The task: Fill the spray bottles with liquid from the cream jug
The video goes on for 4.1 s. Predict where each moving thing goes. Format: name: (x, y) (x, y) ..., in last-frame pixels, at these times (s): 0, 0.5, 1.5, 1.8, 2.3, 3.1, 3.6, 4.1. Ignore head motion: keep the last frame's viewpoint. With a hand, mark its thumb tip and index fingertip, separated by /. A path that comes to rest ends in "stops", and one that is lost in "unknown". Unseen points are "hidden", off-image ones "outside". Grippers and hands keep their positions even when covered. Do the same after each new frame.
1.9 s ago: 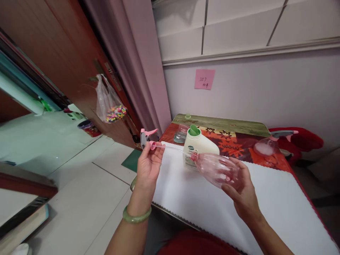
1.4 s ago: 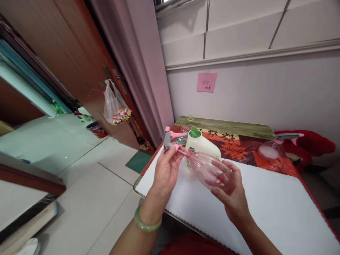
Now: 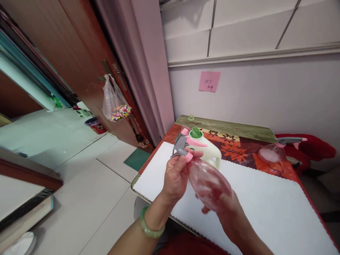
clear pink spray bottle: (210, 185) (195, 181) (184, 181) (176, 173) (167, 148) (181, 144) (178, 143) (178, 143)
pink and grey spray head: (183, 143) (174, 141) (165, 143) (164, 143) (181, 150) hidden hidden hidden
clear pink spray bottle: (271, 154) (271, 154) (271, 154) (271, 154) (271, 154) (271, 154) (272, 150) (274, 144)
pink and grey spray head: (290, 142) (290, 142) (290, 142) (290, 142) (290, 142) (290, 142) (298, 133) (310, 120)
left hand: (186, 155)/(194, 154) (176, 152)/(182, 150) (167, 159)/(175, 150) (173, 168)/(171, 159) (166, 154)/(173, 146) (182, 148)/(187, 140) unknown
right hand: (217, 186)/(206, 174) (191, 205)/(212, 168) (194, 191)/(182, 176) (187, 192)/(182, 176) (215, 194)/(216, 193) (225, 185)/(225, 185) unknown

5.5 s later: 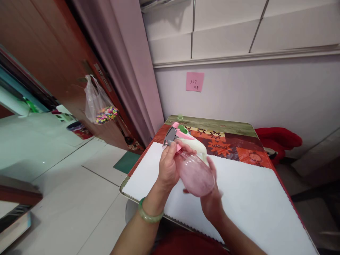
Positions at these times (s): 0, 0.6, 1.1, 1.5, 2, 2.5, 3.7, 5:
clear pink spray bottle: (195, 174) (200, 172) (210, 139) (202, 133) (198, 127) (191, 118) (188, 116) (210, 143)
pink and grey spray head: (172, 136) (136, 129) (142, 164) (144, 167) (144, 167) (144, 167) (145, 167) (143, 151)
left hand: (175, 141)/(184, 147) (134, 133)/(147, 135) (143, 164)/(147, 164) (146, 169)/(147, 168) (145, 171)/(148, 168) (146, 170)/(148, 168) (147, 170)/(148, 168) (142, 154)/(145, 152)
right hand: (207, 183)/(197, 164) (196, 184)/(208, 163) (214, 139)/(217, 129) (203, 130)/(207, 120) (196, 124)/(206, 115) (186, 121)/(190, 104) (181, 119)/(184, 100) (218, 142)/(210, 141)

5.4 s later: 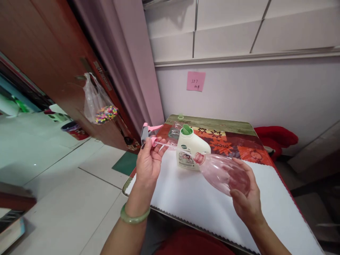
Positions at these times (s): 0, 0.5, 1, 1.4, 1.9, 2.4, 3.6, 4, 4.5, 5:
clear pink spray bottle: (224, 174) (216, 182) (214, 197) (209, 208) (207, 218) (185, 206) (161, 149) (163, 147) (165, 150) (168, 146)
pink and grey spray head: (148, 134) (174, 141) (182, 158) (180, 163) (182, 165) (167, 169) (174, 149) (176, 148) (175, 149) hidden
left hand: (148, 137)/(153, 138) (174, 151)/(177, 151) (187, 171)/(187, 168) (184, 178)/(190, 174) (181, 181)/(188, 177) (184, 201)/(182, 186) (167, 155)/(171, 145) (170, 150)/(174, 143) (168, 159)/(158, 143) (165, 153)/(162, 137)
right hand: (229, 186)/(235, 161) (211, 199)/(229, 170) (205, 208)/(221, 207) (228, 194)/(193, 198) (219, 199)/(193, 205) (200, 198)/(188, 193) (207, 193)/(208, 188) stops

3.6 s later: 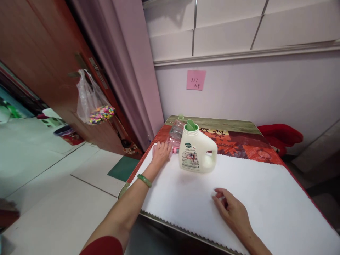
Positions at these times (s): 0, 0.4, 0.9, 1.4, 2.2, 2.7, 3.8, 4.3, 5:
cream jug with green spout: (197, 150) (197, 150) (197, 150) (197, 150) (198, 148) (188, 158) hidden (161, 157) (161, 157)
clear pink spray bottle: (161, 150) (164, 149) (165, 151) (169, 147) (178, 148) stops
pink and grey spray head: (176, 150) (177, 149) (177, 149) hidden hidden hidden (188, 150) stops
left hand: (168, 157)/(172, 145) (171, 151)/(176, 143) (169, 161)/(158, 143) (166, 155)/(162, 137) (227, 159)/(218, 148) (195, 161)/(189, 160) unknown
right hand: (216, 198)/(216, 193) (216, 198)/(217, 193) (216, 199)/(216, 193) (216, 199)/(216, 193) (217, 197)/(216, 193) (219, 198)/(217, 193) (219, 198)/(217, 193) (245, 148)/(233, 172) (233, 142)/(223, 159)

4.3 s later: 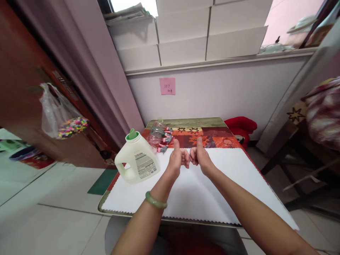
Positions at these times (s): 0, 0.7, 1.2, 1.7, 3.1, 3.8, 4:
clear pink spray bottle: (154, 149) (154, 149) (154, 149) (155, 151) (194, 187) (187, 197) (176, 201)
pink and grey spray head: (163, 149) (163, 149) (162, 149) (164, 150) (208, 152) (202, 144) (214, 140)
left hand: (174, 141)/(187, 160) (179, 144)/(185, 158) (183, 174)/(180, 165) (183, 175)/(180, 167) (202, 200)/(197, 170) (182, 204)/(194, 181) (165, 200)/(190, 191)
right hand: (199, 138)/(194, 159) (193, 135)/(190, 151) (164, 154)/(163, 147) (167, 153)/(165, 147) (200, 154)/(207, 166) (201, 140)/(206, 157) (219, 129)/(220, 144)

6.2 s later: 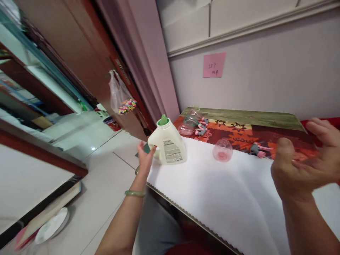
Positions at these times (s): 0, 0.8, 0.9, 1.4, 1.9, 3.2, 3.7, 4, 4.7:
cream jug with green spout: (167, 144) (179, 153) (180, 154) (175, 156) (171, 152) (169, 144) stops
left hand: (154, 145)/(144, 140) (167, 149)/(165, 146) (169, 150)/(164, 143) (143, 172)/(158, 158) (164, 164)/(160, 157) (170, 150)/(159, 137) stops
right hand: (277, 142)/(310, 122) (192, 153)/(194, 142) (192, 153)/(195, 142) (194, 152)/(195, 141) (203, 142)/(204, 138) (216, 134)/(208, 134) stops

